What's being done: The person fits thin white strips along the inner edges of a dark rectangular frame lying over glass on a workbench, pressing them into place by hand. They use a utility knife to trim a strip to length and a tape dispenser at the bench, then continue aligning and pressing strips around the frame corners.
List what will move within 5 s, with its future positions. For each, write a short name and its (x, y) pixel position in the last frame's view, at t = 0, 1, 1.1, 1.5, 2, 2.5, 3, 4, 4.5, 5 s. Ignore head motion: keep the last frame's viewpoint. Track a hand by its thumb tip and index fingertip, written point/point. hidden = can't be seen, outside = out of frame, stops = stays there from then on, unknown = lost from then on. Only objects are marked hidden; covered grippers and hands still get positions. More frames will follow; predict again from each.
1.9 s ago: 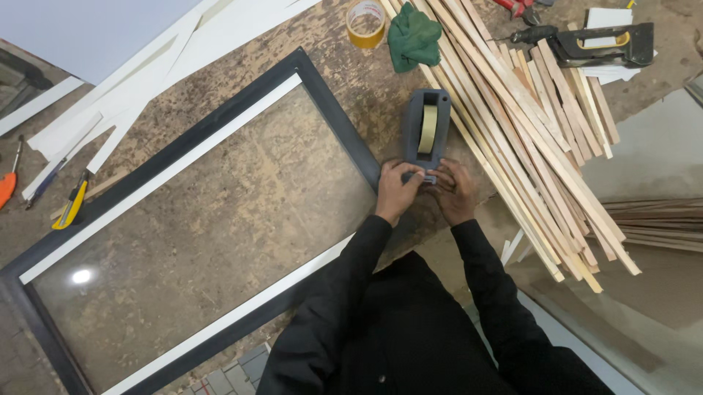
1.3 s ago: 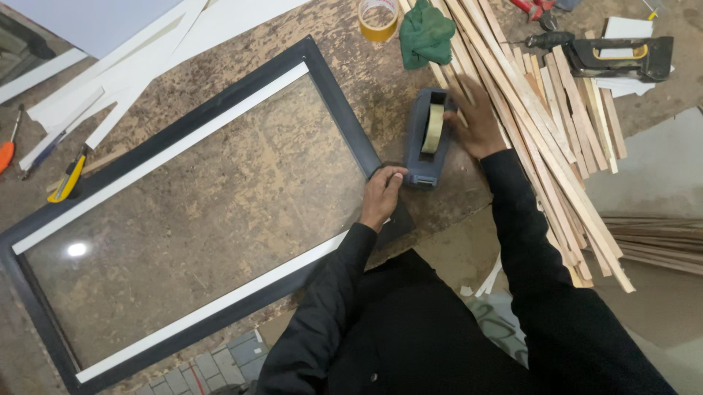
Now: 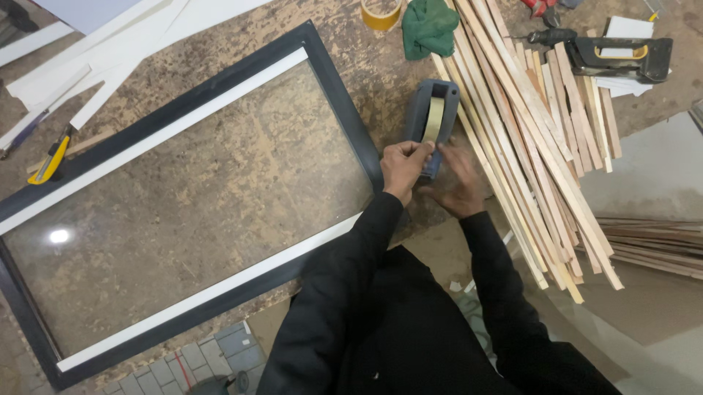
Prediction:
gray-blue tape dispenser: (432, 126) (422, 128) (422, 126) (420, 122) (422, 124) (420, 122) (404, 131) hidden hidden hidden
piece of clear tape: hidden hidden hidden hidden (414, 160) (409, 168) (265, 165) (2, 163) outside outside
left hand: (431, 143)/(428, 156) (418, 184)/(412, 199) (414, 184)/(409, 195) (399, 157)/(385, 135) (420, 162)/(393, 140) (414, 177)/(394, 160) (292, 191)/(279, 173) (25, 190)/outside (20, 187)/outside (13, 173)/outside
right hand: (424, 183)/(444, 141) (422, 182)/(418, 170) (423, 180)/(420, 169) (416, 178)/(431, 158) (421, 180)/(437, 165) (418, 181)/(418, 171) (408, 184)/(416, 167) (38, 200)/(47, 171) (8, 216)/(24, 179) (14, 217)/(35, 175)

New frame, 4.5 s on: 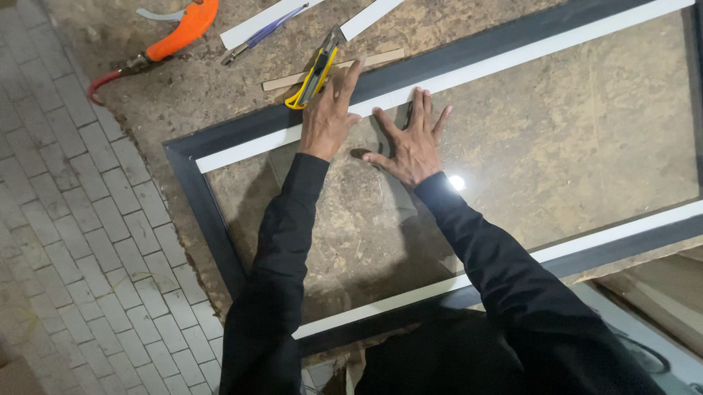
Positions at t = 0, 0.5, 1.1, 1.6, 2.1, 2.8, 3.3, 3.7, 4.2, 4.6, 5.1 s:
piece of clear tape: (362, 68) (382, 63) (426, 37) (393, 60) (361, 82) (381, 81) (395, 80) hidden hidden hidden hidden
left hand: (358, 119)/(356, 60) (372, 98)/(378, 56) (377, 88)/(424, 41) (384, 88)/(396, 36) (361, 107)/(361, 48) (373, 112)/(352, 58) (389, 88)/(397, 37) (399, 92)/(419, 40) (398, 87)/(415, 51) (397, 94)/(385, 54) (404, 93)/(381, 45)
right hand: (360, 160)/(376, 108) (358, 161)/(378, 105) (363, 160)/(383, 101) (361, 161)/(381, 103) (366, 163)/(383, 104) (365, 161)/(384, 100) stops

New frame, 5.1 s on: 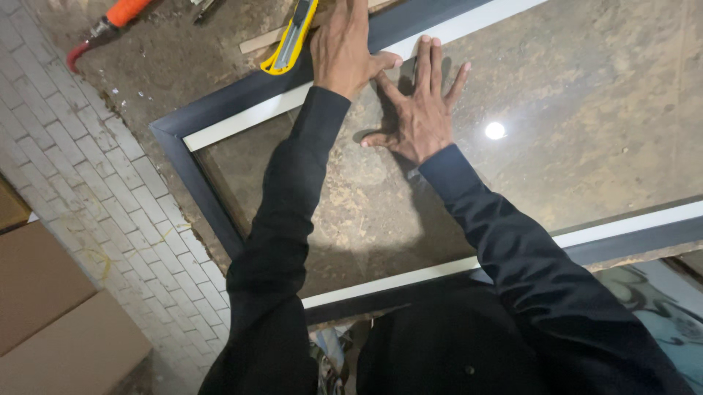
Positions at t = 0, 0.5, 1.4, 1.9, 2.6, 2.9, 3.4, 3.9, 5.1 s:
left hand: (398, 54)/outside (402, 45)/outside (380, 57)/(363, 11) (385, 41)/(374, 30) (391, 35)/(402, 27) (392, 36)/(401, 28) (390, 41)/(394, 29) (389, 44)/outside (384, 28)/outside

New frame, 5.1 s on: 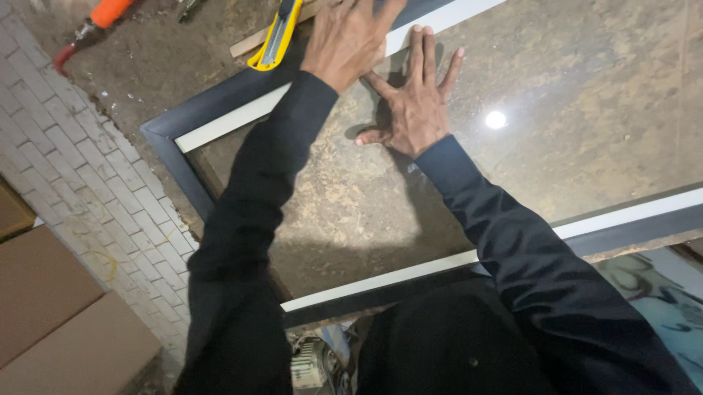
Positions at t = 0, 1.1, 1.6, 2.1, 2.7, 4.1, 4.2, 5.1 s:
yellow utility knife: (278, 31) (278, 31) (278, 31) (278, 31) (273, 11) (547, 367) (541, 343) (479, 294)
short wooden stick: (306, 13) (306, 13) (306, 13) (306, 13) outside (668, 217) (655, 219) (614, 219)
long thin white strip: (538, 238) (538, 238) (538, 238) (538, 238) (538, 238) (538, 238) (538, 238) (506, 262)
right hand: (353, 146)/(364, 69) (355, 145)/(363, 63) (356, 144)/(365, 65) (354, 145)/(360, 62) (361, 146)/(365, 61) (677, 229)/(699, 185) (658, 233)/(669, 200) (604, 247)/(617, 227)

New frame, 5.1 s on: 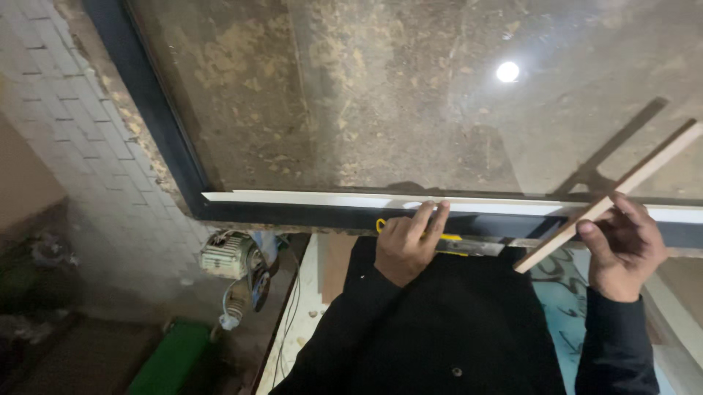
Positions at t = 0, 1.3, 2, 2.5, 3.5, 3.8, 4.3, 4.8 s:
yellow utility knife: (436, 235) (447, 265) (447, 277) (442, 277) (407, 207) (446, 202) (438, 183) (435, 175)
short wooden stick: (610, 196) (543, 181) (508, 183) (501, 181) (459, 150) (462, 162) (445, 153) (444, 158)
long thin white strip: (489, 206) (531, 228) (439, 225) stops
left hand: (423, 220)/(444, 201) (448, 252)/(452, 210) (437, 253)/(454, 217) (435, 250)/(452, 215) (385, 191)/(417, 202) (423, 188)/(444, 194) (417, 184)/(437, 185) (413, 173)/(432, 184)
right hand: (583, 224)/(611, 206) (514, 172)/(532, 134) (479, 208)/(482, 173) (477, 224)/(482, 179) (445, 213)/(446, 173) (449, 200)/(444, 168) (438, 173)/(428, 146) (434, 179)/(435, 145)

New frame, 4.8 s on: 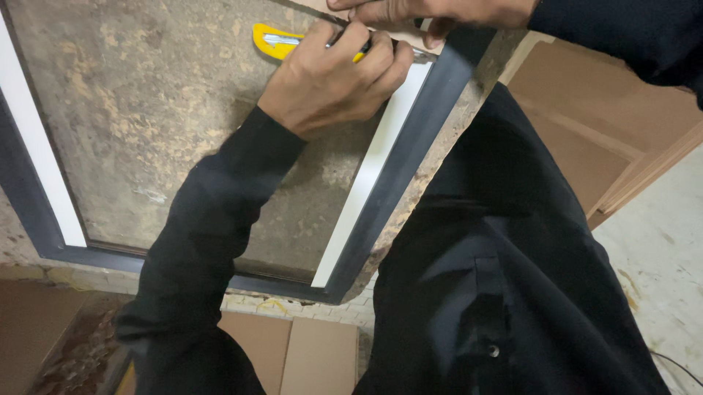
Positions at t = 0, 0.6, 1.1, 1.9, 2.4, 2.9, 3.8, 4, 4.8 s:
yellow utility knife: (331, 46) (329, 54) (300, 45) (332, 52) (334, 57) (301, 45) (329, 52) (331, 59) (282, 41)
left hand: (375, 62)/(389, 41) (391, 64)/(393, 39) (361, 52)/(357, 29) (383, 62)/(392, 45) (395, 59)/(375, 49) (368, 54)/(357, 36) (381, 58)/(391, 43) (390, 60)/(378, 50) (354, 53)/(360, 29)
right hand: (409, 30)/(363, 15) (422, 13)/(360, 7) (403, 17)/(356, 10) (408, 18)/(357, 18) (442, 42)/(416, 36) (414, 37)/(367, 24) (425, 38)/(408, 33) (438, 49)/(425, 37) (401, 23)/(357, 11)

